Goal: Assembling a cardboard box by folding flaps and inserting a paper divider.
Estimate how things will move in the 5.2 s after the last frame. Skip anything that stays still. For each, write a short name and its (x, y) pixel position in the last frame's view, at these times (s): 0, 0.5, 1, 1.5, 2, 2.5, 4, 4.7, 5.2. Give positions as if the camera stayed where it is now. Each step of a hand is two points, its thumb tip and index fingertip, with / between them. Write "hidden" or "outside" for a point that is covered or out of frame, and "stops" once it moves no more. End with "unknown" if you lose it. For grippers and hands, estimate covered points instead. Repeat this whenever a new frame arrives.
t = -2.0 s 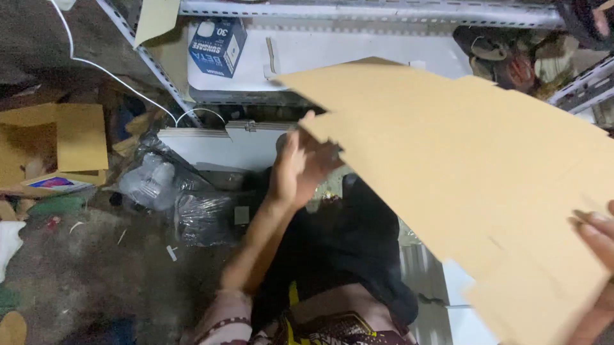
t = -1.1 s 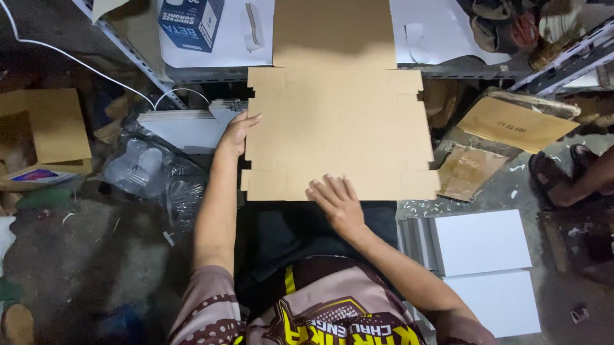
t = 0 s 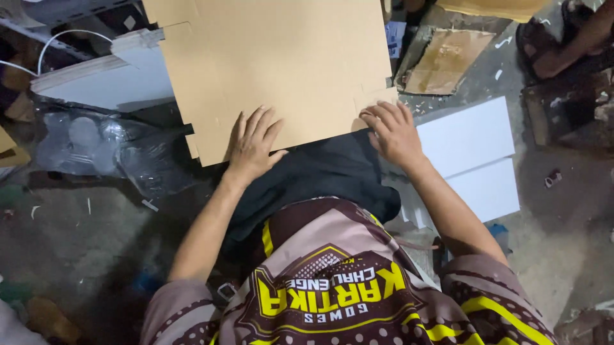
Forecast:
flat brown die-cut cardboard box blank: (273, 46) (280, 48) (278, 48) (277, 46) (276, 48) (275, 49) (266, 54) stops
left hand: (284, 152)/(282, 122) (283, 144)/(286, 120) (306, 143)/(297, 119) (363, 127)/(365, 119) (359, 112)/(358, 109) (205, 138)/(205, 137) (222, 154)/(219, 161) (212, 149)/(214, 158) (216, 150)/(219, 155)
right hand: (368, 131)/(364, 116) (379, 118)/(376, 123) (366, 118)/(362, 123) (379, 113)/(363, 119) (372, 117)/(362, 127) (381, 117)/(377, 128) (258, 157)/(241, 148) (232, 162)/(230, 149) (230, 156)/(228, 148)

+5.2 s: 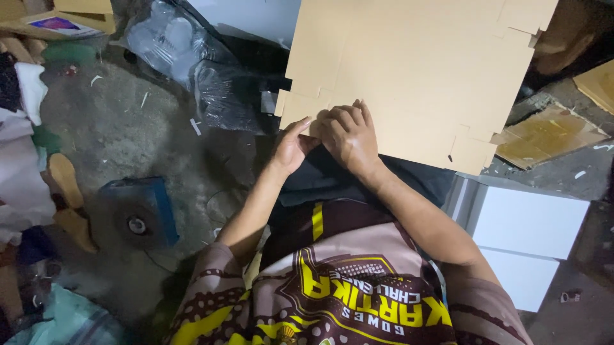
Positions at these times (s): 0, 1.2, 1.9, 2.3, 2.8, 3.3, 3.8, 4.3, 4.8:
flat brown die-cut cardboard box blank: (414, 52) (400, 53) (401, 59) (407, 69) (415, 65) (410, 54) (411, 51) stops
left hand: (311, 117)/(310, 122) (293, 131)/(286, 132) (349, 157)/(367, 118) (342, 181)/(362, 144) (353, 172)/(355, 147) (368, 111)/(359, 87) (371, 106)/(364, 52) stops
right hand: (322, 129)/(326, 121) (486, 194)/(487, 189) (405, 165)/(407, 129) (402, 194)/(402, 158) (415, 191)/(413, 155) (422, 130)/(437, 88) (380, 143)/(381, 111) (388, 172)/(410, 139) (433, 138)/(451, 114)

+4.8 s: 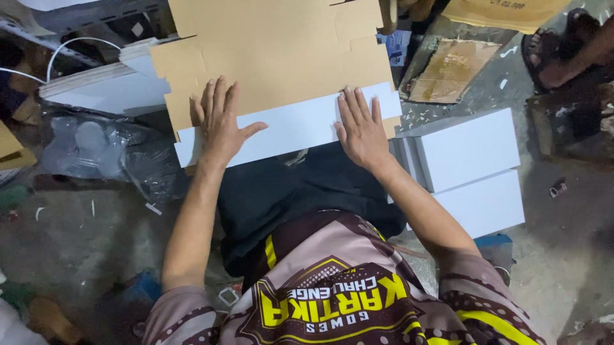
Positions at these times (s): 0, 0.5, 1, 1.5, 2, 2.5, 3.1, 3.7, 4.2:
left hand: (268, 125)/(237, 86) (322, 138)/(332, 110) (267, 152)/(272, 120) (253, 154)/(226, 118) (235, 192)/(236, 182) (267, 202)/(265, 173) (282, 165)/(300, 156) (285, 147)/(299, 144) (287, 148)/(298, 146)
right hand: (334, 126)/(339, 98) (334, 126)/(338, 98) (331, 126)/(336, 97) (334, 127)/(341, 90) (362, 167)/(361, 161) (383, 177)/(383, 147) (374, 161)/(383, 144) (355, 146)/(371, 125) (352, 137)/(364, 119)

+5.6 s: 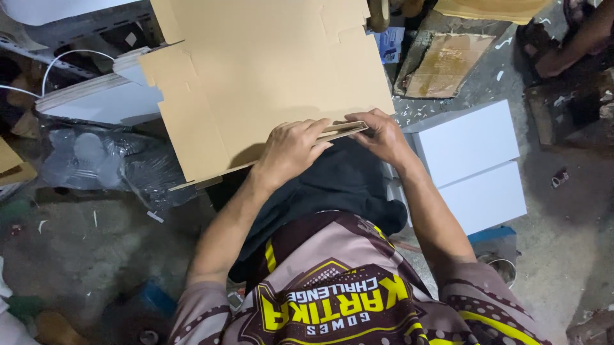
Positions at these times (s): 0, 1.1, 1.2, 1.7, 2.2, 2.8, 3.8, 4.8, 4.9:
flat brown die-cut cardboard box blank: (267, 75) (268, 73) (268, 73) (268, 72) (268, 74) (268, 75) (253, 69) stops
left hand: (325, 144)/(328, 121) (327, 142)/(326, 139) (327, 142)/(326, 139) (326, 141)/(326, 143) (325, 141)/(324, 143) (316, 160)/(303, 107) (208, 181)/(201, 175) (235, 185)/(214, 174) (239, 181)/(216, 171)
right hand: (351, 136)/(345, 117) (356, 131)/(355, 125) (356, 131)/(355, 125) (353, 132)/(353, 127) (346, 131)/(349, 128) (350, 136)/(353, 121) (270, 172)/(258, 154) (246, 168)/(247, 173) (243, 168)/(244, 171)

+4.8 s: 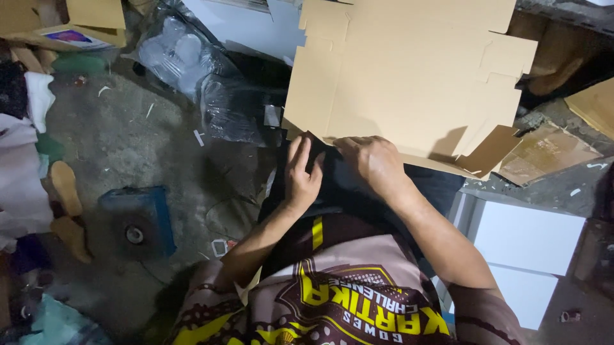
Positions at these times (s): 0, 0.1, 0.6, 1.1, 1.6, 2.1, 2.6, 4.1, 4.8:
left hand: (320, 157)/(311, 138) (324, 156)/(312, 136) (329, 151)/(319, 135) (323, 150)/(318, 136) (331, 147)/(320, 140) (340, 144)/(333, 141) (334, 145)/(330, 141) (341, 148)/(338, 149) (366, 133)/(360, 87)
right hand: (350, 149)/(344, 153) (347, 148)/(342, 150) (343, 148)/(342, 150) (347, 144)/(341, 148) (343, 145)/(340, 149) (342, 147)/(346, 145) (343, 148)/(346, 147) (338, 145)/(342, 148) (500, 148)/(532, 133)

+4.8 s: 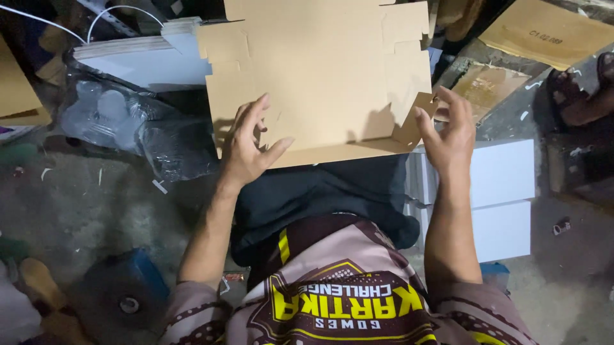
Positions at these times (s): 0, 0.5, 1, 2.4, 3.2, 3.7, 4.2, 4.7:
flat brown die-cut cardboard box blank: (317, 65) (318, 68) (314, 76) (312, 76) (308, 75) (314, 75) stops
left hand: (288, 138)/(265, 97) (230, 152)/(225, 134) (220, 193)/(197, 176) (325, 142)/(321, 117) (236, 43)/(219, 32) (241, 50)/(217, 31) (238, 52)/(207, 31) (225, 23)/(215, 17)
right hand: (416, 111)/(437, 88) (437, 143)/(452, 117) (412, 184)/(431, 171) (417, 29)/(423, 34) (395, 36)/(403, 6) (385, 44)/(398, 12) (417, 24)/(420, 19) (421, 23)/(419, 16)

